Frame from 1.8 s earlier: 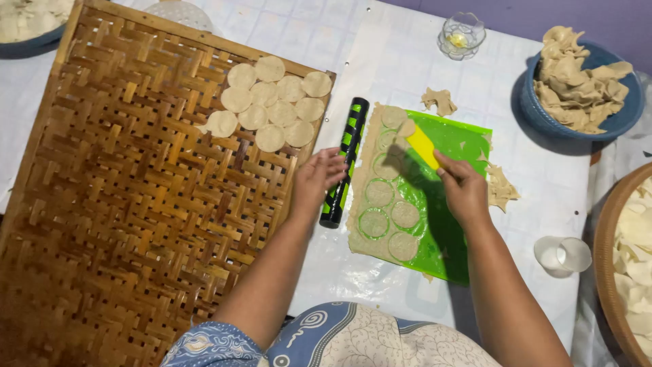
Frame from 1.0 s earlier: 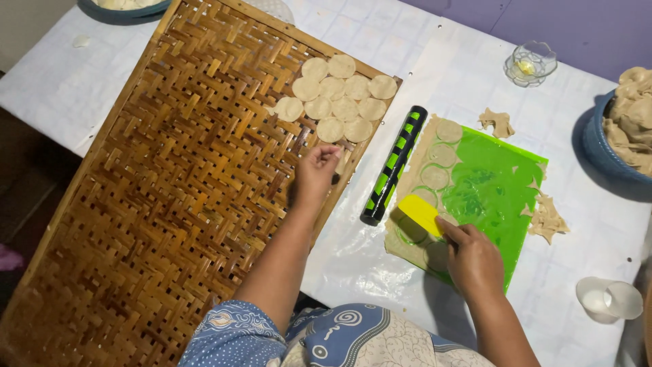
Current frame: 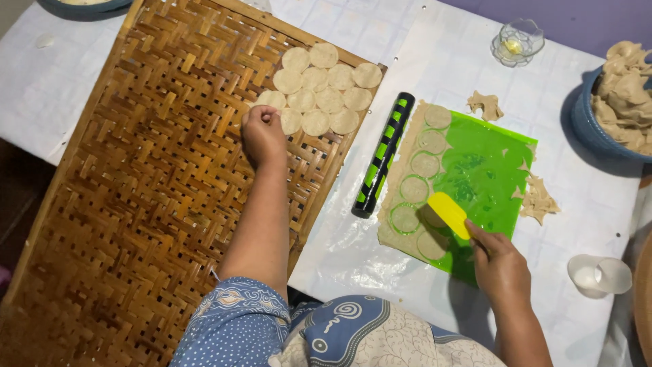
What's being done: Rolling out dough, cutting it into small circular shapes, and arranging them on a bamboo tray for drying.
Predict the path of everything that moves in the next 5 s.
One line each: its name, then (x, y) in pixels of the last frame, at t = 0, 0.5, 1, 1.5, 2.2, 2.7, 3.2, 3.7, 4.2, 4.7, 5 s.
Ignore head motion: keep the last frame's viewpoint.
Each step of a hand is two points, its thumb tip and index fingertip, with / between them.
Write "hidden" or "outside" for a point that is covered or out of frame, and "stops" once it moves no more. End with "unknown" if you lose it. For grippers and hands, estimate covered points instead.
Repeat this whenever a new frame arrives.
yellow spatula: (449, 213) (476, 229) (460, 231) (448, 219) (417, 226) (418, 223) (422, 226) (461, 214) (463, 207) (454, 202) (469, 214)
round dough disc: (432, 216) (432, 216) (438, 211) (432, 204) (391, 217) (324, 165) (266, 125) (256, 120) (262, 124) stops
small dough scrap: hidden hidden hidden hidden hidden hidden hidden hidden (421, 206) (435, 204) (454, 202)
left hand: (276, 117)/(277, 118) (262, 113)/(262, 109) (289, 133)/(296, 128) (375, 181)/(385, 183) (380, 205)/(385, 212) (324, 165)/(324, 162) (253, 122)/(257, 117) (239, 116)/(235, 101) (296, 144)/(292, 128) (372, 223)/(383, 214) (373, 225)/(382, 219)
right hand: (478, 248)/(469, 226) (500, 261)/(491, 245) (493, 260)/(478, 246) (466, 248)/(466, 228) (455, 260)/(437, 230) (450, 252)/(440, 233) (456, 259)/(443, 237) (489, 250)/(483, 228) (489, 235)/(477, 218) (467, 230)/(470, 215) (489, 242)/(488, 225)

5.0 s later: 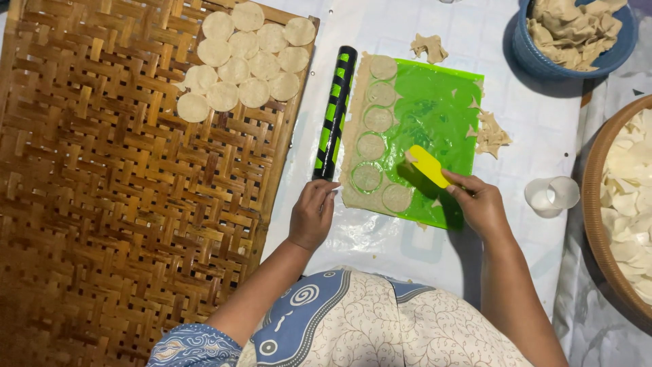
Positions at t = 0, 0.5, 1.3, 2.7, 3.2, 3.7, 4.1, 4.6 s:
yellow spatula: (427, 166) (409, 177) (459, 190) (471, 202) (429, 220) (417, 210) (407, 196) (375, 194)
round dough disc: (396, 198) (396, 198) (396, 198) (396, 198) (396, 198) (395, 197) (382, 185) (342, 183)
small dough scrap: (411, 157) (388, 179) (437, 187) (462, 160) stops
left hand: (331, 195)/(339, 187) (329, 193)/(337, 185) (329, 193)/(334, 182) (324, 194)/(331, 187) (325, 194)/(332, 186) (324, 192)/(332, 185) (338, 174)/(348, 181) (340, 182)/(339, 176)
right hand: (448, 190)/(446, 174) (445, 190)/(429, 180) (493, 220)/(482, 201) (489, 225)/(489, 239) (461, 243)/(449, 228) (445, 234)/(433, 221) (430, 221)/(424, 204) (408, 222)/(400, 203)

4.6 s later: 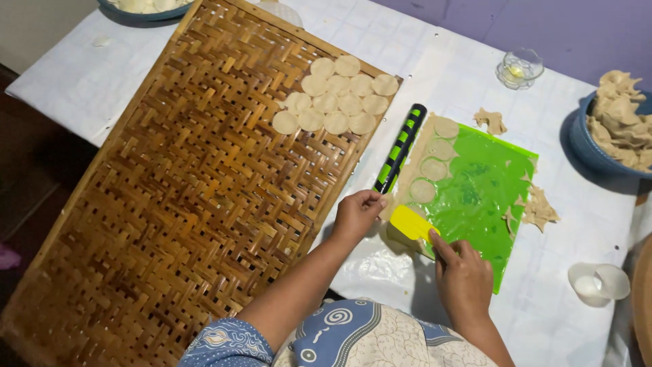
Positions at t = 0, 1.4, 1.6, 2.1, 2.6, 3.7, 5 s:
yellow spatula: (412, 223) (443, 216) (437, 214) (426, 204) (408, 195) (405, 203) (431, 181)
round dough disc: (385, 206) (277, 82) stops
round dough disc: (422, 191) (422, 191) (422, 191) (408, 188) (386, 184) (264, 100) (259, 96)
round dough disc: (433, 169) (433, 169) (433, 169) (433, 169) (433, 169) (433, 169) (417, 161)
left hand: (383, 206)/(383, 201) (261, 92)/(263, 78) (272, 94)/(255, 68) (338, 143)/(330, 122) (375, 170)/(379, 177) (257, 94)/(259, 91) (331, 128)/(337, 124)
right hand: (438, 256)/(434, 236) (464, 243)/(460, 230) (459, 240)/(454, 226) (445, 233)/(440, 218) (427, 220)/(423, 202) (429, 236)/(424, 215) (450, 209)/(445, 193)

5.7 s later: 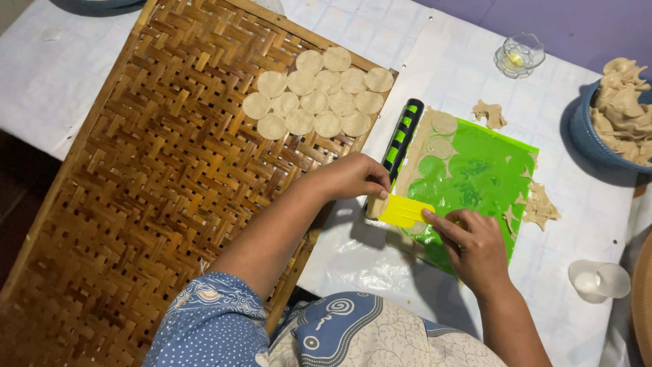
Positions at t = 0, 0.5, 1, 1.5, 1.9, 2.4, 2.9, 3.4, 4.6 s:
yellow spatula: (404, 212) (413, 195) (421, 195) (435, 193) (469, 187) (464, 163) (460, 191) (421, 159) (502, 219)
black and green rolling pin: (395, 152) (395, 152) (395, 152) (395, 152) (395, 152) (395, 152) (382, 151) (384, 150) (378, 144)
round dough disc: (375, 206) (304, 104) (292, 61) (282, 50) (273, 58) stops
long dough scrap strip: (419, 142) (419, 142) (419, 142) (419, 142) (419, 142) (419, 142) (419, 142) (415, 137) (503, 166)
left hand: (384, 197)/(386, 195) (302, 100)/(303, 96) (287, 52)/(292, 49) (273, 49)/(278, 42) (257, 65)/(255, 25) (374, 175)/(384, 154) (373, 217)/(383, 202) (378, 219)/(381, 197) (372, 215)/(370, 193)
right hand: (438, 229)/(427, 216) (442, 224)/(435, 207) (448, 225)/(442, 208) (461, 224)/(457, 206) (490, 219)/(490, 203) (475, 187)/(475, 178) (491, 213)/(472, 203) (444, 174)/(427, 166) (522, 246)/(518, 261)

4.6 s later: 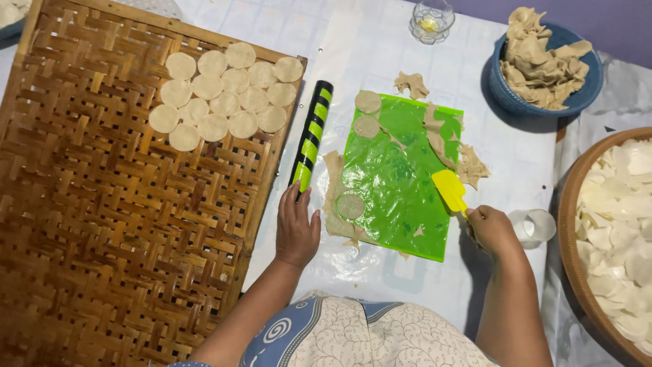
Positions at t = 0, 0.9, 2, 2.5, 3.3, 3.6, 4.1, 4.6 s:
yellow spatula: (449, 190) (351, 190) (483, 186) (423, 224) (407, 158) (387, 153) (388, 138) (354, 157)
round dough disc: (366, 126) (366, 126) (366, 126) (366, 126) (366, 126) (366, 126) (369, 126) (320, 150)
long dough scrap strip: (333, 219) (335, 224) (438, 188) (435, 175) stops
left hand: (318, 211)/(311, 190) (307, 215)/(302, 188) (306, 213)/(299, 190) (307, 214)/(300, 190) (310, 212)/(303, 190) (312, 211)/(305, 189) (305, 209)/(301, 186) (292, 145)/(327, 162)
right hand: (469, 213)/(468, 227) (380, 200)/(375, 194) (520, 207)/(510, 225) (465, 253)/(452, 240) (429, 190)/(422, 174) (411, 170)/(400, 161) (409, 160)/(398, 148) (385, 181)/(372, 165)

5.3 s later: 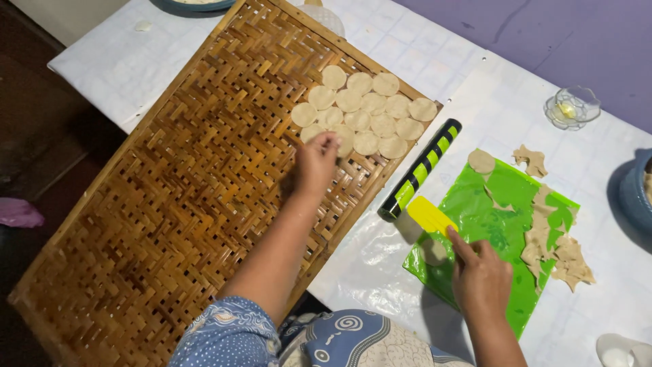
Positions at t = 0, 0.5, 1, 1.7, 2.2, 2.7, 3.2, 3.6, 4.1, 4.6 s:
yellow spatula: (430, 216) (460, 228) (483, 225) (482, 193) (494, 172) (431, 195) (433, 200) (448, 211) (475, 220) (480, 274)
round dough disc: (343, 143) (301, 94) (292, 94) stops
round dough disc: (481, 161) (481, 161) (481, 161) (481, 161) (485, 157) (408, 180) (301, 102) (315, 87) (310, 82) (303, 83)
left hand: (335, 145)/(338, 140) (295, 95)/(296, 94) (282, 98)/(276, 79) (382, 201)/(373, 171) (391, 203)/(384, 175) (392, 163)/(396, 173) (302, 100)/(303, 95) (308, 80)/(311, 79) (302, 74)/(308, 74) (331, 113)/(331, 89)
right hand: (457, 253)/(449, 233) (488, 270)/(481, 247) (505, 268)/(502, 247) (499, 219)/(491, 204) (506, 211)/(505, 190) (460, 231)/(451, 210) (460, 240)/(452, 220) (474, 254)/(467, 231) (499, 268)/(493, 244) (506, 326)/(499, 298)

